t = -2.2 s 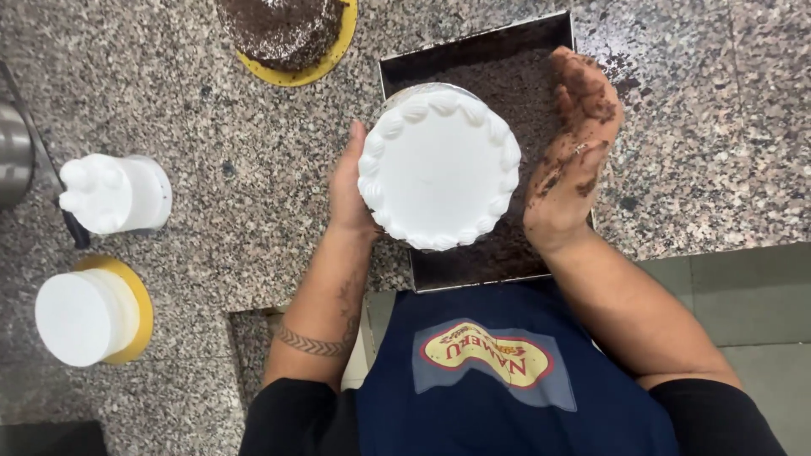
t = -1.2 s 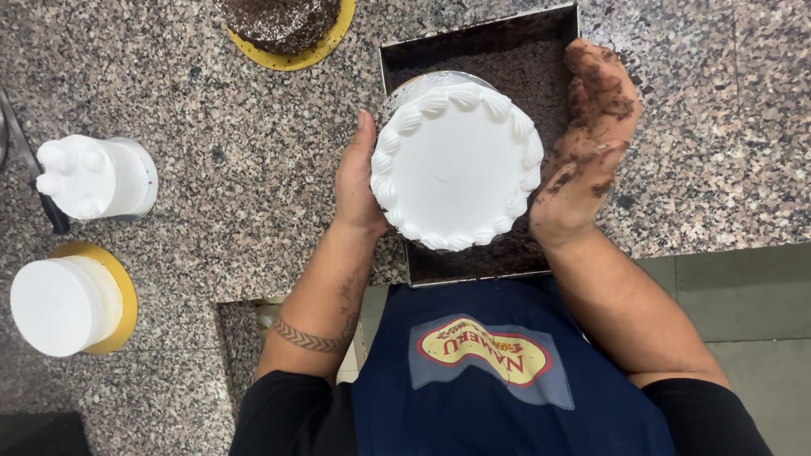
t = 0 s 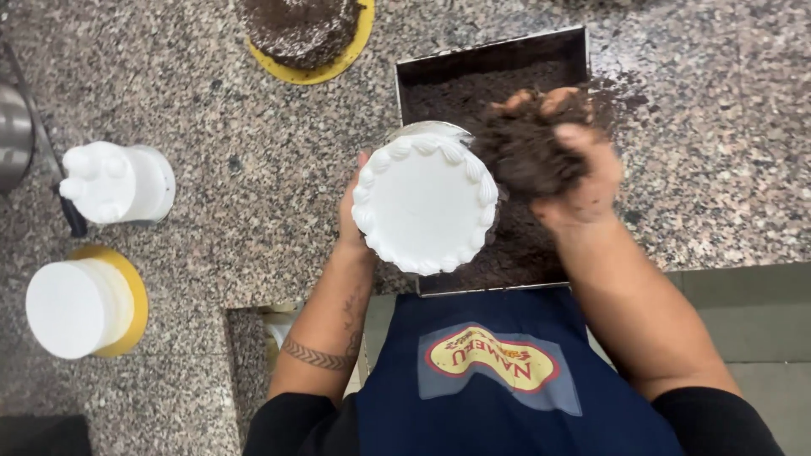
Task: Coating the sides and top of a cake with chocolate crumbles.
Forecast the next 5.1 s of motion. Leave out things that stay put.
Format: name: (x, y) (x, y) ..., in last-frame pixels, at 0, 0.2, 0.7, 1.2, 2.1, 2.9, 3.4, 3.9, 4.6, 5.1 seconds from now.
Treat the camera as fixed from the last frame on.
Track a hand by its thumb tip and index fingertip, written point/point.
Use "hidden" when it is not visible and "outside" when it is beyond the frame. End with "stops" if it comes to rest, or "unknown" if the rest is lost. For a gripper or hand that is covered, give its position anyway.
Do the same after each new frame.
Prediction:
cake with piped white border: (424, 200) (435, 196) (444, 203) (448, 202) (424, 168) (410, 156) (404, 183) (436, 183) (447, 185) (435, 190)
left hand: (363, 154)/(403, 149) (372, 156)/(419, 150) (377, 157)/(425, 153) (382, 150)/(431, 153) (351, 148)/(398, 130) (344, 140)/(383, 120) (348, 180)/(385, 155) (369, 187)/(408, 161) (372, 179)/(414, 154) (358, 164)/(399, 146)
right hand: (571, 129)/(550, 109) (580, 145)/(541, 126) (571, 154)/(503, 132) (580, 166)/(498, 126) (527, 161)/(520, 126) (486, 194)/(489, 140) (521, 177)/(507, 157) (588, 134)/(565, 99) (590, 161)/(516, 108) (549, 178)/(542, 143)

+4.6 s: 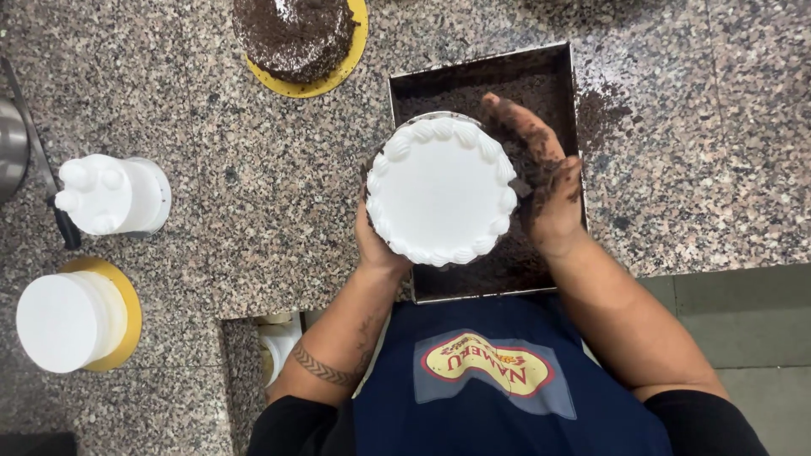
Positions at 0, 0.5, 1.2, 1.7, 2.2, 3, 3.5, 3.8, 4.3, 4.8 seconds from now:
cake with piped white border: (441, 189) (430, 195) (420, 203) (388, 187) (423, 208) (450, 208) (446, 201) (444, 149) (431, 152) (407, 143)
left hand: (368, 184)/(409, 159) (354, 170)/(394, 152) (356, 138)/(386, 154) (340, 162)/(374, 159) (373, 184)/(407, 171) (381, 172)/(429, 166) (392, 146)/(430, 149) (365, 146)/(413, 133) (340, 132)/(397, 109) (332, 145)/(370, 114)
right hand: (578, 159)/(507, 112) (540, 180)/(533, 147) (514, 174)/(489, 150) (495, 258)/(481, 224) (576, 133)/(551, 120) (586, 175)/(512, 127) (499, 143)/(475, 155) (517, 147)/(494, 134) (537, 166)/(521, 127) (484, 231)/(483, 180)

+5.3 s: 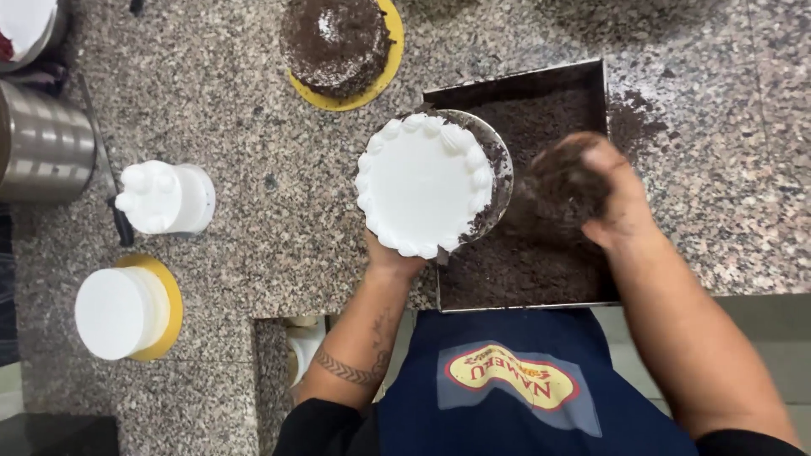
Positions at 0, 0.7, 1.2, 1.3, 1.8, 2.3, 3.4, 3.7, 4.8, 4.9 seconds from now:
cake with piped white border: (431, 184) (472, 199) (472, 205) (469, 207) (434, 223) (442, 205) (448, 234) (457, 233) (468, 227) (468, 222)
left hand: (380, 189)/(412, 165) (411, 205)/(445, 185) (411, 206)/(447, 186) (410, 206)/(445, 186) (369, 177)/(414, 174) (366, 162)/(417, 160) (395, 183)/(436, 186) (401, 183)/(443, 187) (414, 169)/(456, 179) (420, 159)/(460, 171)
right hand: (590, 152)/(565, 142) (607, 196)/(576, 145) (615, 177)/(543, 127) (615, 186)/(543, 130) (584, 199)/(554, 161) (541, 194)/(512, 162) (570, 137)/(544, 122) (586, 148)/(533, 140) (554, 148)/(509, 144) (521, 157)/(496, 170)

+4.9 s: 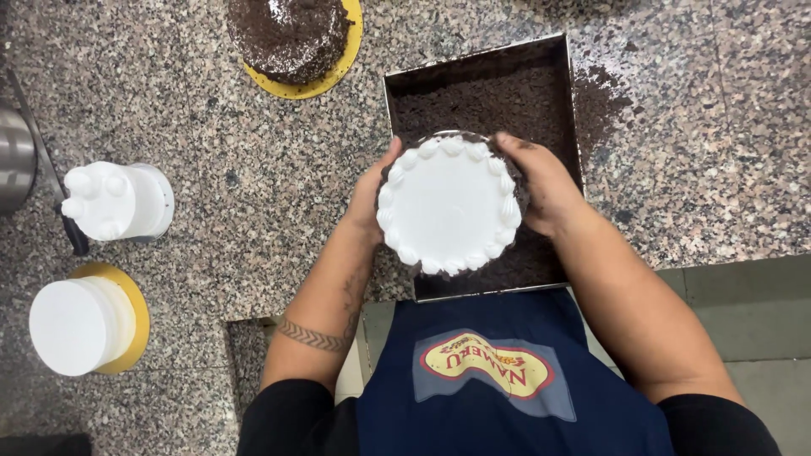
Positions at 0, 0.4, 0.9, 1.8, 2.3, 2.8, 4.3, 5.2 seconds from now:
cake with piped white border: (449, 204) (445, 152) (415, 171) (415, 159) (381, 168) (416, 193) (384, 203) (378, 175)
left hand: (395, 138)/(438, 151) (375, 141)/(420, 122) (365, 136)/(408, 117) (470, 130)/(519, 132) (373, 126)/(412, 105) (368, 154)/(411, 144) (347, 117)/(380, 150) (329, 98)/(361, 118)
right hand: (502, 134)/(475, 148) (523, 141)/(497, 121) (537, 164)/(508, 123) (451, 195)/(448, 143) (518, 153)/(509, 133) (557, 92)/(519, 79) (537, 162)/(499, 133) (531, 170)/(492, 144)

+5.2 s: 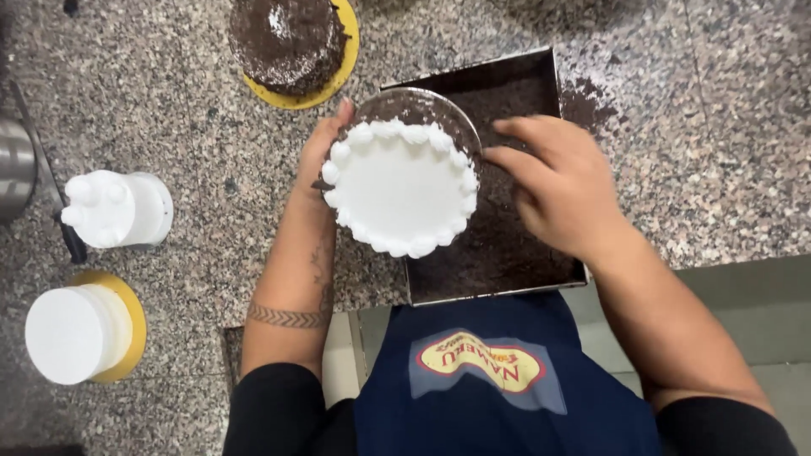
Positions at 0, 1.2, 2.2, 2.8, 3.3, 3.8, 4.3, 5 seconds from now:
cake with piped white border: (403, 176) (311, 181) (249, 155) (206, 98) stops
left hand: (342, 105)/(372, 126) (324, 104)/(352, 100) (234, 196)/(243, 161) (233, 168)/(262, 146) (334, 302)/(334, 311) (452, 443)/(445, 443) outside (245, 389)/(250, 383)
right hand: (540, 178)/(506, 152) (460, 212)/(459, 177) (490, 238)/(492, 207) (518, 235)/(520, 203) (534, 221)/(538, 187) (514, 235)/(499, 192) (512, 243)/(510, 212) (265, 349)/(259, 329)

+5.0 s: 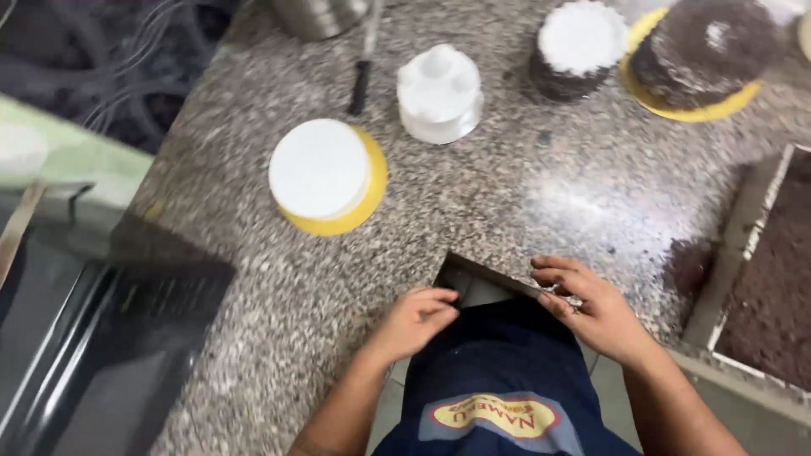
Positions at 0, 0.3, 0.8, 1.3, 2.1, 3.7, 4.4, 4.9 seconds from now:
plain white cake on yellow board: (324, 172) (324, 172) (324, 172) (324, 172) (324, 172) hidden hidden (429, 208)
left hand: (450, 316)/(449, 313) (512, 257)/(512, 245) (596, 230)/(602, 199) (598, 223)/(601, 193) (306, 233)/(310, 229) unknown
right hand: (544, 301)/(539, 278) (728, 313)/(740, 288) unknown

